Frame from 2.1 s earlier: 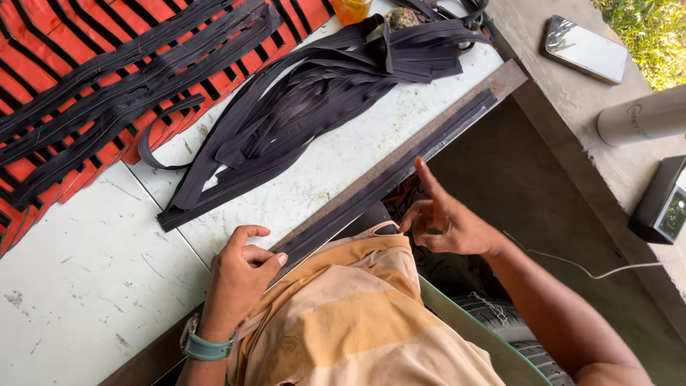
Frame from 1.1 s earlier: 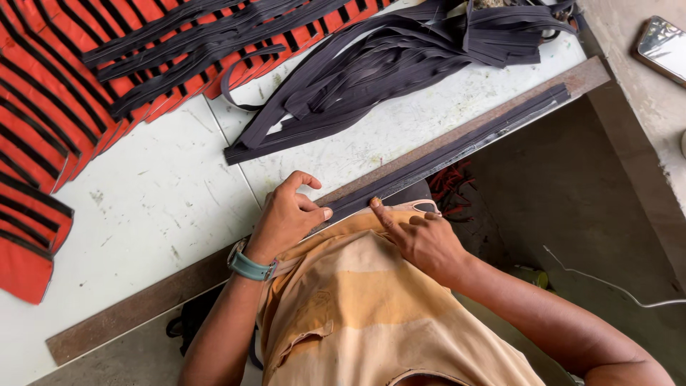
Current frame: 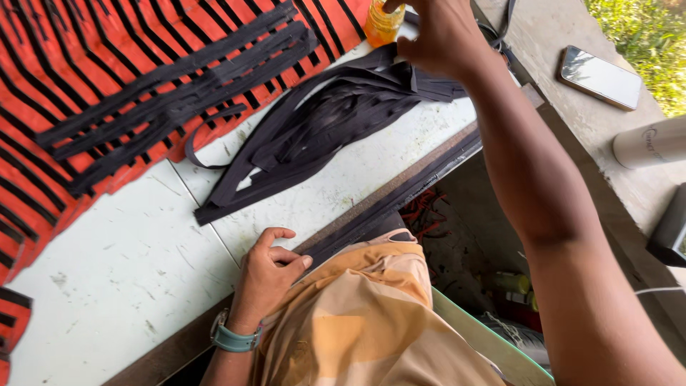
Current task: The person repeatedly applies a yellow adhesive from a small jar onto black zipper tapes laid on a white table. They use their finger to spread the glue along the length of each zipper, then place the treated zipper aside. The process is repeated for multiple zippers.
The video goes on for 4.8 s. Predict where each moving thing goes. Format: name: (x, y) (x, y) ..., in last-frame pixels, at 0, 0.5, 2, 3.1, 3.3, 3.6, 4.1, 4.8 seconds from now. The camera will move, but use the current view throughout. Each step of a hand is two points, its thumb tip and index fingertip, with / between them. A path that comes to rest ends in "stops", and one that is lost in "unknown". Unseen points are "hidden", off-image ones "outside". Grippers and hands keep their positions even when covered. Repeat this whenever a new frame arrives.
black zipper tape: (413, 184) (404, 188) (405, 189) (402, 185) (404, 185) (443, 178) (579, 46) (436, 170)
left hand: (307, 259)/(292, 236) (304, 258)/(290, 238) (304, 260)/(289, 238) (301, 258)/(286, 237) (303, 256)/(288, 235) (321, 251)/(342, 217) (581, 121)/outside (344, 237)/(335, 201)
right hand: (405, 41)/(395, 8) (418, 251)/(425, 179) (353, 285)/(323, 259) (394, 254)/(369, 218) (359, 274)/(339, 236) (353, 238)/(316, 160) (619, 94)/outside (529, 110)/(562, 73)

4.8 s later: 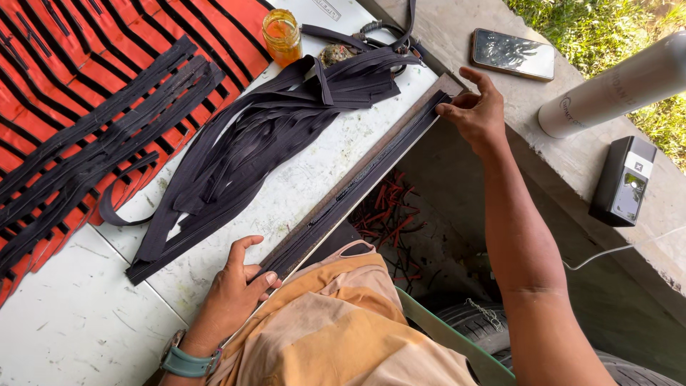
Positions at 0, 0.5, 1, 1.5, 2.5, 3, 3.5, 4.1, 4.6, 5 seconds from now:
black zipper tape: (356, 188) (358, 197) (335, 211) (344, 196) (348, 195) (347, 203) (341, 193) (339, 209) (343, 200) (343, 200)
left hand: (271, 273)/(259, 238) (271, 280)/(259, 249) (265, 286)/(253, 251) (259, 281)/(246, 255) (257, 284)/(239, 260) (257, 286)/(240, 262) (254, 290)/(241, 263) (258, 288)/(242, 263) (253, 286)/(238, 263) (252, 286)/(231, 263)
right hand: (438, 111)/(461, 72) (367, 65)/(329, 27) (319, 42)/(278, 56) (432, 129)/(423, 33) (425, 198)/(405, 146) (394, 233)/(368, 183) (354, 233)/(343, 220) (319, 58)/(283, 54) (332, 85)/(290, 68) (379, 255)/(369, 186)

